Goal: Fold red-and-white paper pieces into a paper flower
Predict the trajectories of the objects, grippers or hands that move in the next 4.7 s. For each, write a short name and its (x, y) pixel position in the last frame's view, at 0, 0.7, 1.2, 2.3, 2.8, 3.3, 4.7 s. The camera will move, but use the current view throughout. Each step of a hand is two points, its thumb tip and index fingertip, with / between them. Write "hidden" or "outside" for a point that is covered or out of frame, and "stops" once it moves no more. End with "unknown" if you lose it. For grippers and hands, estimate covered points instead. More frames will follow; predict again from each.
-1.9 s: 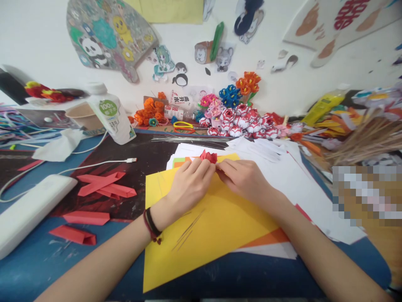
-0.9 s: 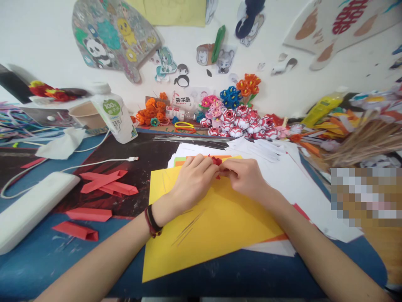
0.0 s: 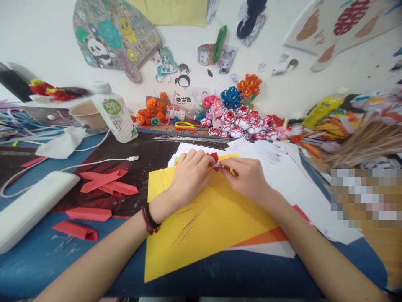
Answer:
left hand: (214, 168)/(212, 166) (215, 169)/(216, 169) (219, 170)/(214, 167) (214, 171)/(210, 175) (211, 172)/(209, 178) (213, 171)/(210, 179) (219, 180)/(214, 187)

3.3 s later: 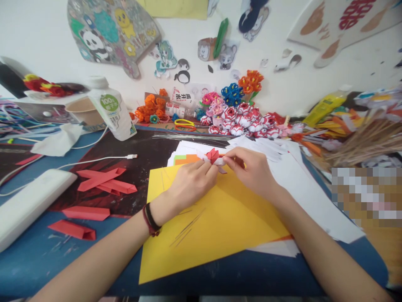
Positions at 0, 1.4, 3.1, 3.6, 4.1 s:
left hand: (214, 169)/(210, 178) (220, 178)/(214, 185) unknown

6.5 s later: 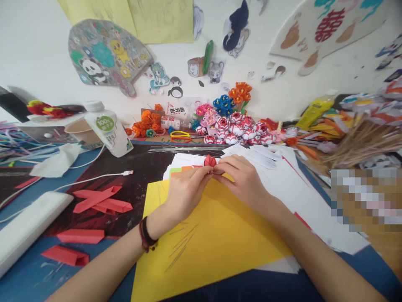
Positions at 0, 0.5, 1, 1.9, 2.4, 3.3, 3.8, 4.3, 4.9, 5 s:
red-and-white paper flower: (210, 163) (209, 163) (208, 163) (209, 164) (211, 167) (210, 167) (213, 165) (212, 168) (215, 171) (215, 171)
left hand: (211, 176)/(211, 170) (209, 177)/(213, 170) (208, 176)/(214, 170) (205, 177)/(207, 179) (206, 182)/(208, 188) (205, 179)/(207, 180) (213, 181)/(204, 182) (204, 180)/(204, 185) stops
right hand: (214, 175)/(215, 172) (218, 172)/(216, 172) (219, 173)/(215, 175) (216, 174)/(212, 174) (223, 178)/(219, 187) (218, 174)/(215, 178) (217, 171)/(218, 175) (219, 172)/(217, 177) (224, 167)/(220, 172) (223, 167)/(220, 171)

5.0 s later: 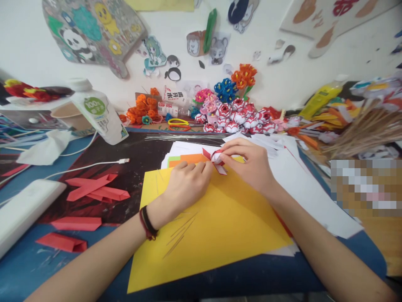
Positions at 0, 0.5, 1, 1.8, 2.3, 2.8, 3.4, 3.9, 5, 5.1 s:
red-and-white paper flower: (215, 159) (216, 158) (219, 158) (211, 152) (211, 150) (211, 152) (211, 151) (210, 151) (210, 156) (211, 158)
left hand: (204, 169)/(204, 175) (207, 170)/(205, 177) (206, 170)/(206, 175) (204, 160)/(205, 165) (206, 162)/(206, 163) (207, 161)/(209, 158) (207, 163)/(209, 160) (205, 163)/(209, 161) (207, 168)/(209, 171) (207, 169)/(209, 173)
right hand: (225, 155)/(221, 159) (222, 154)/(222, 158) (225, 152)/(225, 159) (217, 162)/(216, 157) (222, 159)/(216, 157) (218, 162)/(219, 166) (219, 162)/(219, 166) (217, 164)/(217, 170) (224, 166)/(220, 175) (225, 168)/(221, 177)

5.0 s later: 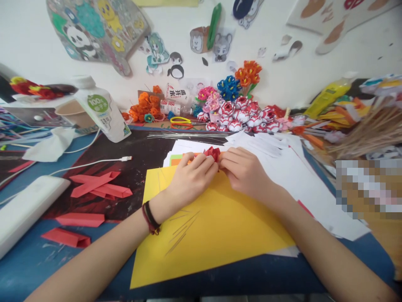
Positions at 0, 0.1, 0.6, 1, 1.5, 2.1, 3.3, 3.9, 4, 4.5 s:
left hand: (210, 167)/(212, 170) (210, 168)/(211, 172) (208, 163)/(207, 167) (219, 167)/(213, 159) (213, 165)/(207, 172) (212, 166)/(206, 177) (202, 153)/(200, 160) (205, 155)/(202, 162) (205, 156)/(202, 161) (207, 157)/(208, 152)
right hand: (227, 165)/(223, 174) (228, 167)/(223, 176) (216, 168)/(217, 172) (220, 158)/(222, 163) (219, 161)/(220, 166) (223, 155)/(224, 160) (220, 162)/(216, 157) (221, 162)/(217, 159) (220, 163)/(217, 161) (225, 162)/(221, 164)

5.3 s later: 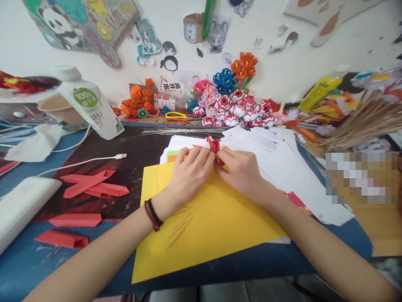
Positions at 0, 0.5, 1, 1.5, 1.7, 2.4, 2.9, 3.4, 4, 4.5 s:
right hand: (219, 160)/(220, 165) (218, 159)/(216, 158) (220, 159)/(217, 161) (225, 162)/(223, 168) (226, 162)/(224, 169) (226, 163)/(224, 169) (225, 163)/(222, 168) (226, 163)/(222, 168) (224, 161)/(216, 164) (217, 160)/(214, 159)

